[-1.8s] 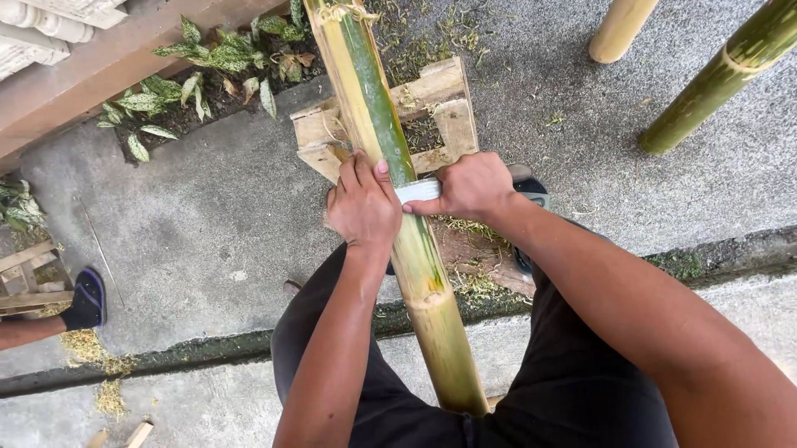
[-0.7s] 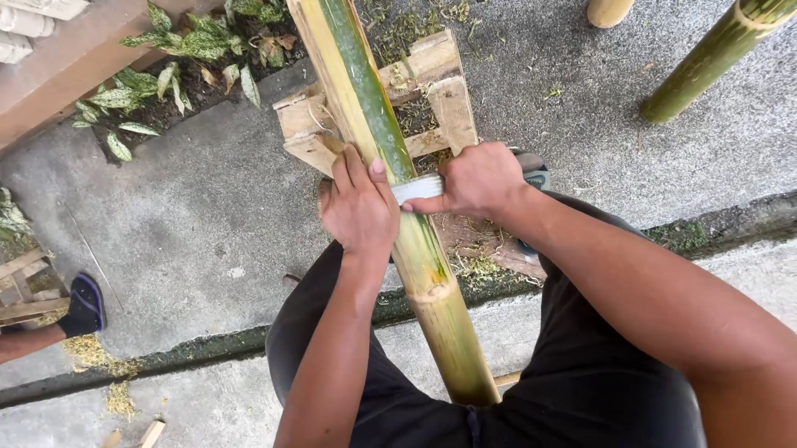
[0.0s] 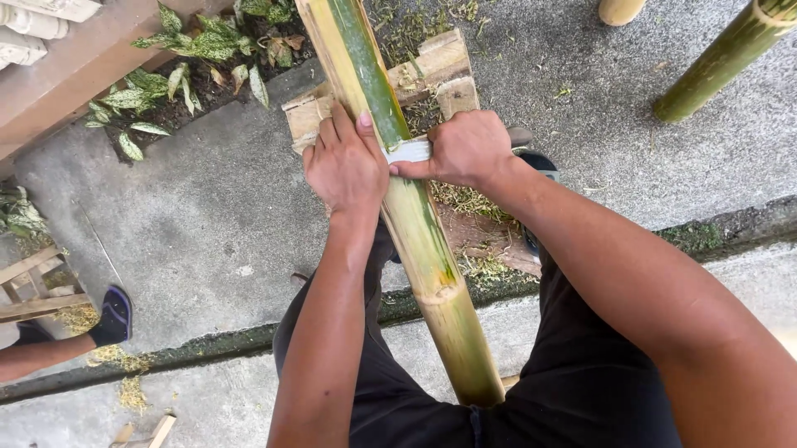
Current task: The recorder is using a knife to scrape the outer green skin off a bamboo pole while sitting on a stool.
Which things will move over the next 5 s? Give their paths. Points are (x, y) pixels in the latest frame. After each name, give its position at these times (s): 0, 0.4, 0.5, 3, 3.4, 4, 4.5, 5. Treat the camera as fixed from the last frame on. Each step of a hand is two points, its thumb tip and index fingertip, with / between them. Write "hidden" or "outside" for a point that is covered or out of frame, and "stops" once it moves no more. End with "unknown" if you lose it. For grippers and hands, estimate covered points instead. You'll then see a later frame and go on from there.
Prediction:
steel knife with dark handle: (438, 147) (439, 145) (437, 142) hidden (412, 47) (448, 158) (435, 131) (435, 134)
left hand: (361, 120)/(344, 120) (362, 116)/(337, 105) (360, 111)/(336, 102) unknown

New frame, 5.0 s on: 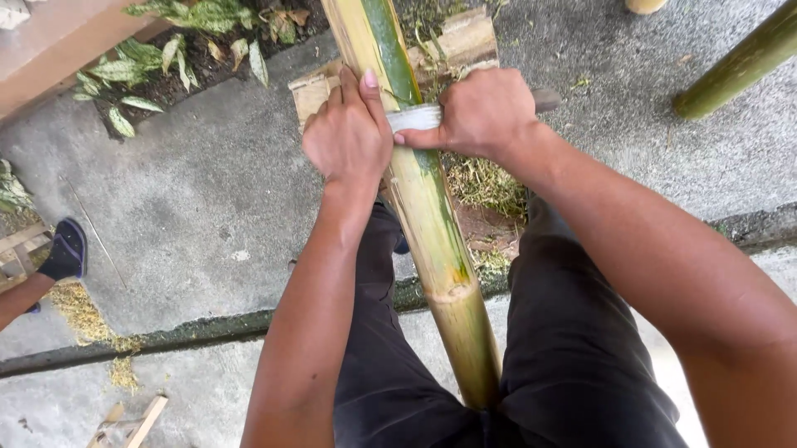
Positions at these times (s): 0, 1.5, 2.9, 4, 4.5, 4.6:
steel knife with dark handle: (448, 113) (459, 29) (452, 153) (447, 163) (485, 200) (484, 195)
right hand: (398, 146)/(470, 127) outside/(450, 0) (464, 166)/(486, 179) (451, 180)/(475, 188) (441, 217)/(479, 196) (439, 216)/(478, 195)

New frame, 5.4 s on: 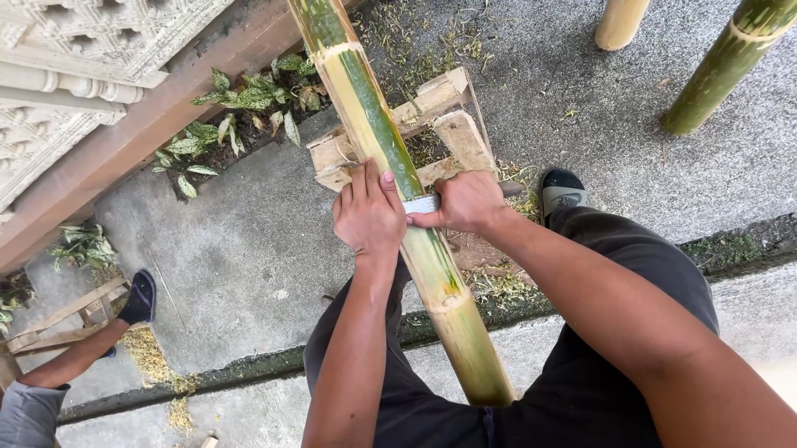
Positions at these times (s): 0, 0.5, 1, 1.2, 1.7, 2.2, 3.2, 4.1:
steel knife with dark handle: (443, 200) (445, 199) (442, 192) (432, 172) (431, 169) (429, 167) (424, 146) (408, 108)
left hand: (386, 173)/(370, 159) (386, 172)/(373, 162) (381, 162)/(374, 161) (368, 142)/(364, 149) (368, 141)/(356, 134) (364, 136)/(357, 132) (355, 108)/(355, 123) (335, 69)/(336, 83)
right hand: (409, 226)/(452, 206) (408, 225)/(453, 203) (402, 216)/(446, 191) (392, 197)/(440, 176) (391, 194)/(439, 173) (389, 193)/(440, 171) (383, 164)/(424, 147) (364, 127)/(419, 117)

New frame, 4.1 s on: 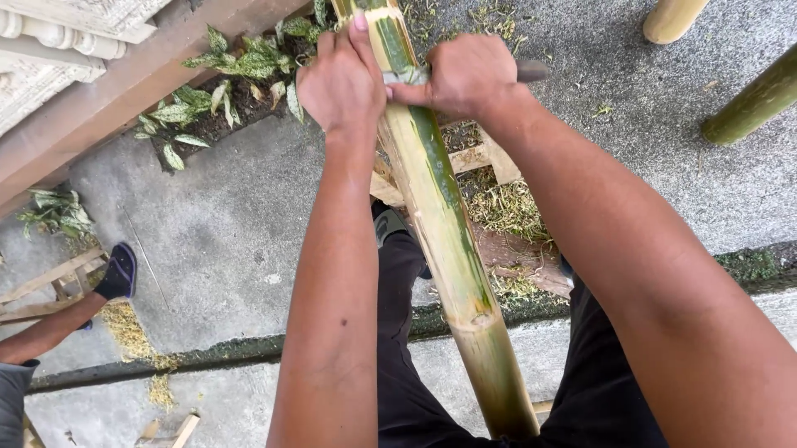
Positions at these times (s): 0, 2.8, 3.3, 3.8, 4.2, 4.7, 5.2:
steel knife with dark handle: (438, 77) (500, 58) (460, 50) (472, 113) (481, 160) (466, 163) (465, 173)
left hand: (355, 20)/(352, 39) (388, 28)/outside (344, 52)/(297, 21) unknown
right hand: (385, 97)/(449, 90) outside/(485, 75) (426, 63)/(487, 73) outside/(434, 13) (457, 167)/(509, 173) (419, 187)/(482, 178) (415, 185)/(477, 173)

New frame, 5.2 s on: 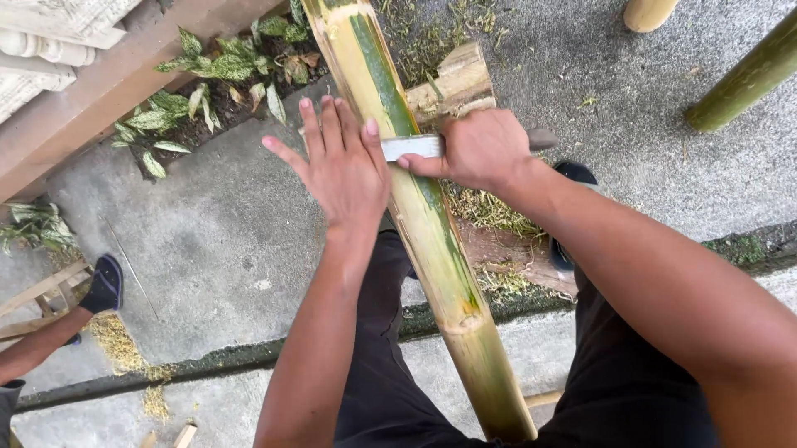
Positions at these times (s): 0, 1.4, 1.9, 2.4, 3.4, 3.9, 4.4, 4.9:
steel knife with dark handle: (448, 146) (412, 62) (498, 33) (491, 71) (478, 206) (471, 191) (470, 181) (461, 184)
left hand: (364, 116)/(336, 94) (321, 21)/outside unknown
right hand: (399, 159)/(460, 147) (367, 82)/(428, 81) (354, 33)/(372, 40) outside/(468, 43) (434, 234)/(480, 212) (429, 216)/(476, 195) (423, 206)/(477, 190) (419, 214)/(471, 188)

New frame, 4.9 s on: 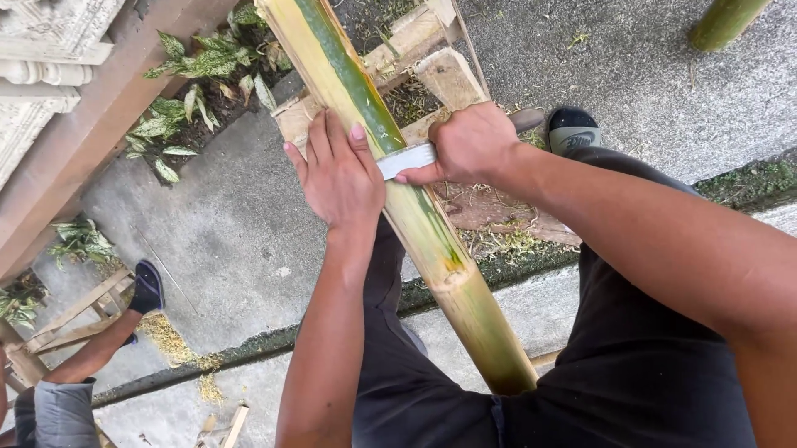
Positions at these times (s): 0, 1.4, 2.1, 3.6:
steel knife with dark handle: (438, 151) (459, 174) (456, 160) (421, 129)
left hand: (356, 128)/(332, 109) (386, 146)/(345, 124) (381, 129)/(342, 111) (332, 90)/(323, 93)
right hand: (401, 187)/(454, 154) (425, 206)/(476, 177) (419, 194)/(470, 170) (381, 160)/(435, 140)

